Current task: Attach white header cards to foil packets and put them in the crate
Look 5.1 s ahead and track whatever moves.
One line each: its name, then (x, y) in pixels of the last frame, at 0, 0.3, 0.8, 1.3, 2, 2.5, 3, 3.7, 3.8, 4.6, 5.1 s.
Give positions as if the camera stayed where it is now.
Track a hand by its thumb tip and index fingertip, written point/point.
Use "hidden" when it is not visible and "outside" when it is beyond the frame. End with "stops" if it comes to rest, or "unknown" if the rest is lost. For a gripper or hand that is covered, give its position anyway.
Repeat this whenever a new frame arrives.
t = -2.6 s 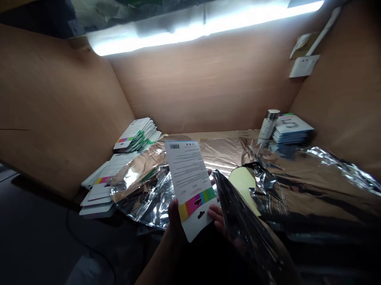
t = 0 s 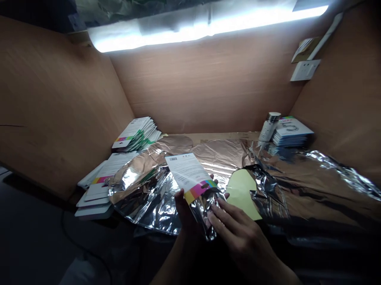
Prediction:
white card sleeve with rainbow stripe: (192, 180) (198, 184) (210, 198) (209, 202) (209, 196) (210, 199) (212, 200) (206, 192) (206, 192) (207, 191) (204, 187)
left hand: (186, 190)/(214, 183) (191, 189)/(216, 181) (206, 178)/(202, 167) (225, 194)/(216, 172) (205, 217)/(202, 228) (206, 219)/(204, 228) (206, 216)/(204, 226) (199, 205)/(202, 202) (199, 205)/(204, 202) (198, 204)/(204, 200) (206, 208)/(204, 201)
right hand: (221, 232)/(204, 215) (201, 247)/(200, 207) (191, 237)/(199, 215) (222, 256)/(211, 224) (221, 212)/(224, 215) (222, 218)/(224, 221) (224, 219)/(225, 222) (223, 222)/(211, 209) (224, 226)/(211, 213) (219, 210)/(220, 195) (223, 196)/(219, 187)

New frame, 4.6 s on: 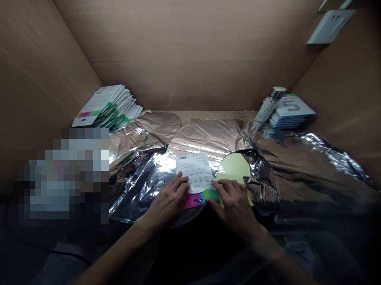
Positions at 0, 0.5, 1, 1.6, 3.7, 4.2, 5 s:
white card sleeve with rainbow stripe: (196, 179) (193, 175) (192, 172) (192, 173) (247, 182) outside (337, 282)
silver foil balloon: (202, 142) (202, 142) (202, 142) (202, 142) (202, 142) (202, 142) (195, 148)
left hand: (186, 194)/(192, 188) (195, 197)/(193, 189) (193, 189)/(192, 183) (189, 188)/(193, 182) unknown
right hand: (209, 198)/(211, 183) (214, 184)/(210, 174) (234, 186)/(226, 186) (230, 184)/(231, 187) (278, 195)/(273, 199) outside (356, 234)/(344, 230)

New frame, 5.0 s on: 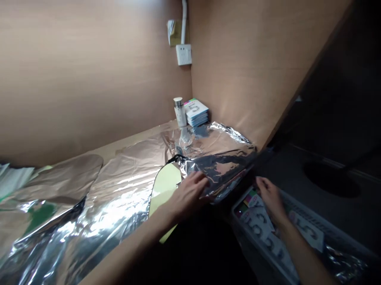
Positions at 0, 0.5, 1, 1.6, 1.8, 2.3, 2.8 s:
silver foil balloon: (131, 182) (137, 176) (137, 173) (139, 175) (138, 177) (133, 185) (133, 187)
left hand: (212, 198)/(208, 188) (218, 176)/(214, 183) unknown
right hand: (257, 179)/(254, 180) (262, 176)/(263, 185) (267, 157)/(262, 157) (208, 146)/(205, 145) (204, 130)/(202, 132) (134, 144)/(130, 133) unknown

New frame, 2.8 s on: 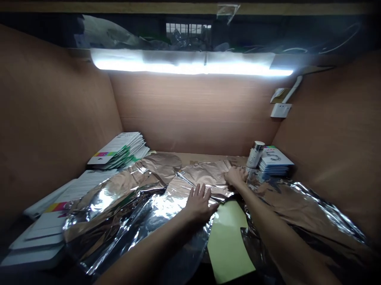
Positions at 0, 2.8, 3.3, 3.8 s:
silver foil balloon: (185, 194) (193, 221) (197, 224) (201, 227)
left hand: (220, 204)/(212, 189) (306, 277)/(298, 255) unknown

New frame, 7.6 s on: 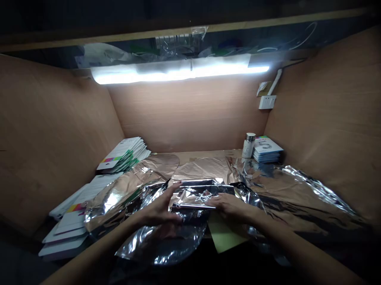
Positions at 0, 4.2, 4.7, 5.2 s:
silver foil balloon: (195, 196) hidden (212, 252) (205, 237)
white card sleeve with rainbow stripe: hidden (178, 202) (180, 196) (187, 198)
left hand: (184, 218)/(184, 193) (167, 212)/(195, 194) (167, 207)/(191, 189) (178, 211)/(199, 192)

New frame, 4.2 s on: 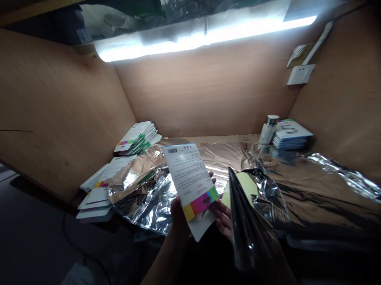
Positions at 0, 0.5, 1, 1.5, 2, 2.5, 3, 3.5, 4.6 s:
silver foil balloon: hidden (225, 235) (217, 220) (210, 208) hidden hidden hidden hidden hidden
white card sleeve with rainbow stripe: (190, 186) (192, 180) (199, 182) (197, 182) (212, 202) (209, 206) (206, 199) (204, 196) (205, 193)
left hand: (179, 195)/(208, 179) (180, 189)/(203, 174) (190, 194)/(211, 177) (186, 185)/(209, 176) (203, 195)/(202, 180) (215, 252)/(208, 228) (204, 219)/(206, 227) (202, 216)/(205, 206) (197, 207)/(202, 195)

